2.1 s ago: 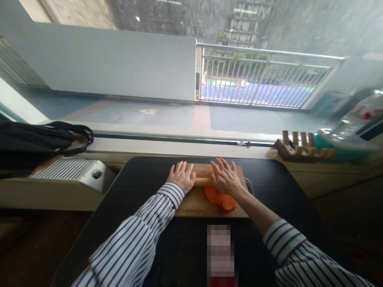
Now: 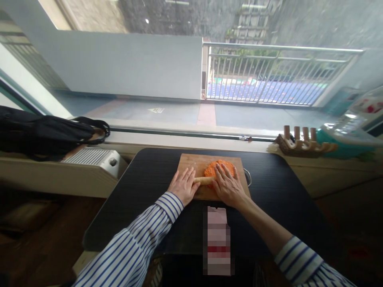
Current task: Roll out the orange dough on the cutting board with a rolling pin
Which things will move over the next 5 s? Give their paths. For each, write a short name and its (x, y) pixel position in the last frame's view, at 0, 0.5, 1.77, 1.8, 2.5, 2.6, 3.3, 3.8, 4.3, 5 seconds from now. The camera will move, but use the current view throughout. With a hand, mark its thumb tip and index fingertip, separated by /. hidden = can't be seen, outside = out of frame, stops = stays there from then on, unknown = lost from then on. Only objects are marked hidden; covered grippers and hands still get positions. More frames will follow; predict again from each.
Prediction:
wooden rolling pin: (206, 181) (206, 178) (206, 180) (206, 180) (213, 168) (220, 161) (226, 157) (224, 158) (221, 153) (214, 168)
orange dough: (218, 172) (218, 172) (218, 172) (218, 172) (218, 172) (218, 172) (221, 179) (213, 178) stops
left hand: (199, 183)/(196, 172) (202, 180)/(196, 166) (201, 180)/(196, 170) (201, 181)/(196, 170) (198, 171)/(195, 160) (197, 165)/(191, 156) (207, 171)/(204, 171) (206, 162)/(203, 161) (196, 163)/(195, 164) (204, 166)/(201, 154)
right hand: (214, 181)/(214, 168) (212, 176)/(214, 164) (212, 179)/(213, 167) (212, 180)/(213, 167) (225, 177)/(225, 174) (231, 172)/(231, 171) (232, 167)/(232, 172) (230, 168)/(229, 173) (227, 163)/(228, 169) (225, 173)/(224, 172)

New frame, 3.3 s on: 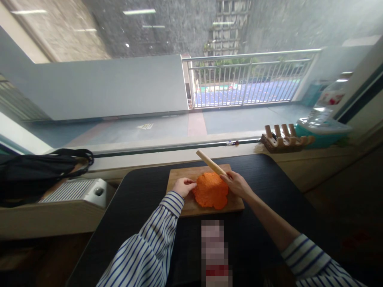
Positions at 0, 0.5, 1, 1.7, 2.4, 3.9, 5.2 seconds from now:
wooden rolling pin: (215, 167) (212, 168) (209, 164) (204, 180) (203, 183) (204, 182) (204, 179)
orange dough: (211, 191) (205, 191) stops
left hand: (198, 184)/(195, 185) (196, 175)/(193, 174) (186, 178)/(185, 179) (193, 180)/(189, 168) (195, 186)/(189, 175) (195, 180)/(192, 172) (194, 173)/(192, 168)
right hand: (222, 176)/(223, 180) (219, 177)/(220, 182) (216, 172)/(218, 178) (215, 183)/(214, 182) (212, 177)/(211, 169) (211, 173)/(212, 165) (210, 168)/(210, 161)

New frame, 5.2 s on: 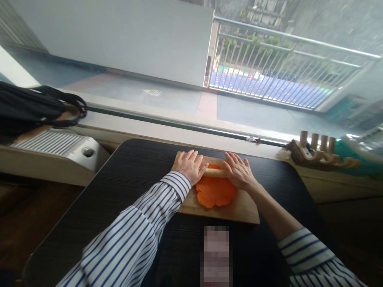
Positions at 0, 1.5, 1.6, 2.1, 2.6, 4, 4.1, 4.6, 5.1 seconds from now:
wooden rolling pin: (215, 173) (215, 169) (215, 170) (216, 176) (214, 168) (212, 192) (210, 196) stops
left hand: (207, 164)/(203, 156) (210, 162)/(202, 151) (210, 163)/(203, 153) (212, 177)/(205, 162) (209, 163)/(202, 151) (197, 199)/(199, 188) (196, 205)/(198, 194) (195, 203)/(195, 193) (197, 202)/(194, 193)
right hand: (225, 162)/(225, 153) (221, 155)/(221, 146) (221, 156)/(221, 148) (226, 170)/(226, 158) (219, 154)/(218, 146) (223, 197)/(221, 187) (223, 200)/(219, 190) (221, 200)/(217, 188) (219, 198)/(215, 187)

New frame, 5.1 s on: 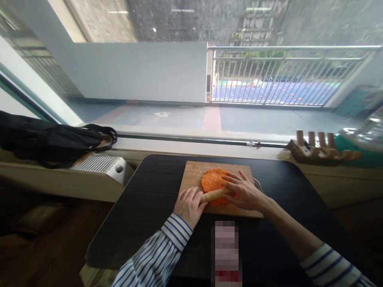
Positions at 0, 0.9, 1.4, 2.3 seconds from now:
wooden rolling pin: (215, 195) (216, 192) (214, 187) (214, 185)
left hand: (206, 201)/(203, 193) (208, 192)/(199, 179) (204, 178)/(197, 168) (203, 170)/(200, 162)
right hand: (224, 196)/(221, 188) (223, 184)/(224, 169) (220, 176)/(221, 162) (220, 177)/(222, 164)

